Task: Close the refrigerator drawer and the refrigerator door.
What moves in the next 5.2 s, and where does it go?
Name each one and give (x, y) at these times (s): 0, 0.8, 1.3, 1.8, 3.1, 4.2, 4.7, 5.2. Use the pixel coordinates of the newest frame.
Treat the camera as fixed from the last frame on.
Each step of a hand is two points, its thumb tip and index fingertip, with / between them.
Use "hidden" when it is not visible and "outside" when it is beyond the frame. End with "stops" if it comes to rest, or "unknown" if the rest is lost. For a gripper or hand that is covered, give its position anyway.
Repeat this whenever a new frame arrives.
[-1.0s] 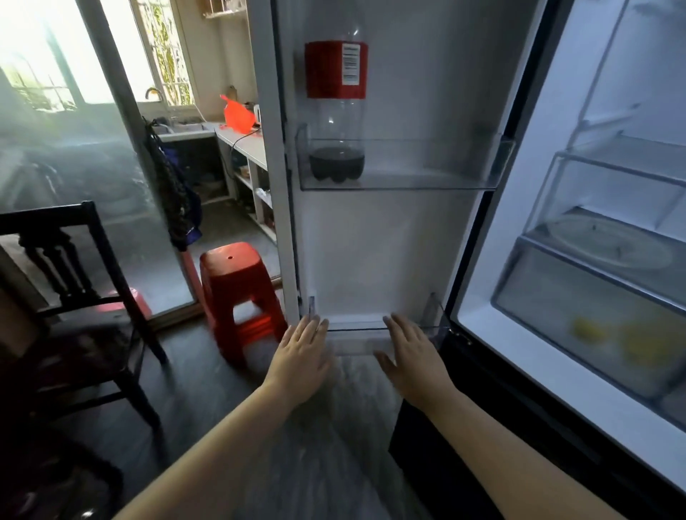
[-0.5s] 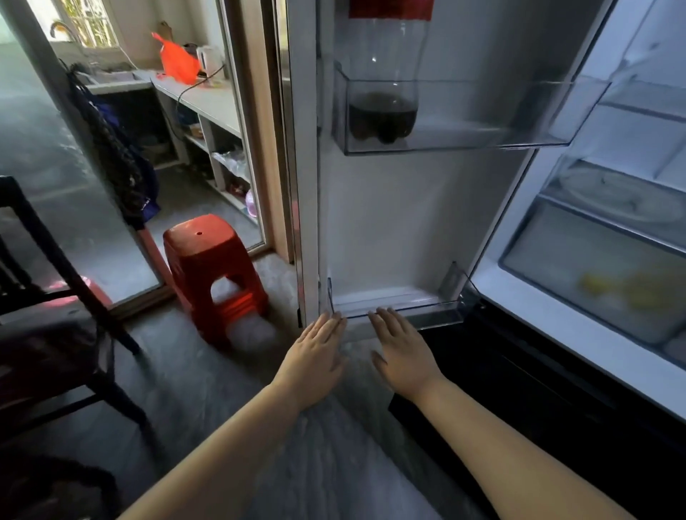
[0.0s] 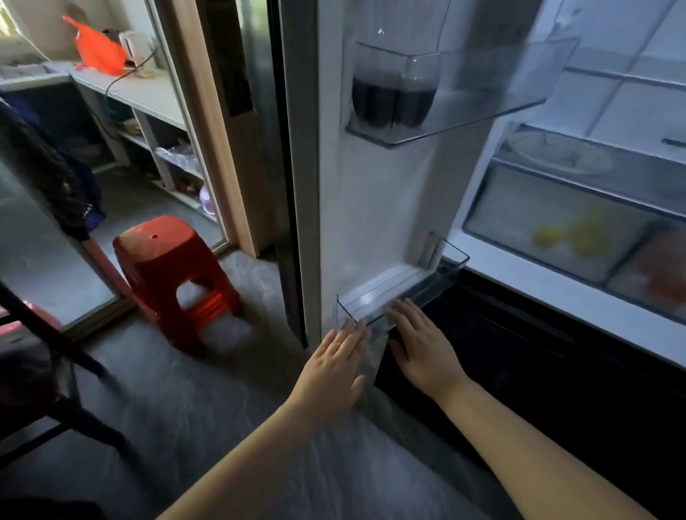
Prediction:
black refrigerator door with cola bottle shelf: (386, 155) (461, 194) (492, 207) (588, 223) (655, 150) outside stops
left hand: (368, 376)/(367, 325) (449, 410)/(472, 374) (433, 366)/(433, 316) (502, 394)/(527, 350) (631, 301)/(670, 233) outside outside outside
right hand: (390, 338)/(389, 310) (473, 366)/(483, 325) (459, 365)/(479, 324) (551, 371)/(576, 330) (655, 302)/outside outside outside outside

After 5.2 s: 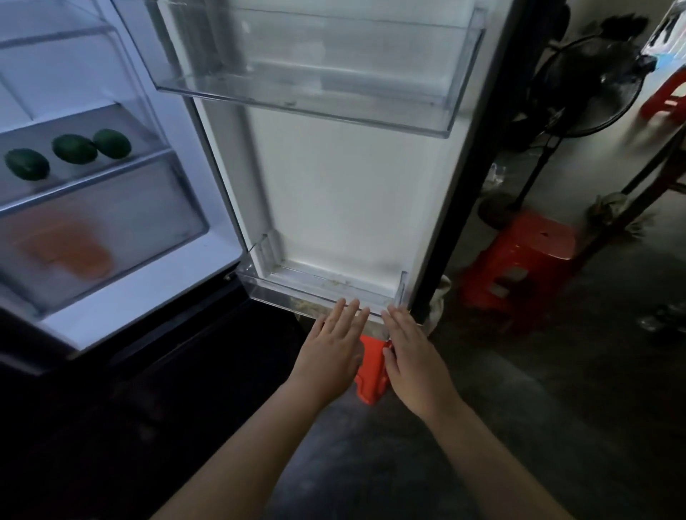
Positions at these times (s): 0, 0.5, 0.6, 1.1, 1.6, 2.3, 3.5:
black refrigerator door with empty clear shelves: (343, 161) (334, 188) (333, 192) (314, 223) (202, 211) (100, 139) (69, 35)
left hand: (365, 346)/(365, 301) (327, 386)/(321, 333) (308, 396)/(305, 342) (188, 429)/(188, 367) (92, 492)/(88, 421) outside outside
right hand: (384, 345)/(383, 309) (346, 395)/(342, 351) (331, 402)/(321, 361) (197, 467)/(193, 412) (177, 477)/(195, 421) (12, 424)/(8, 351) (70, 313)/outside

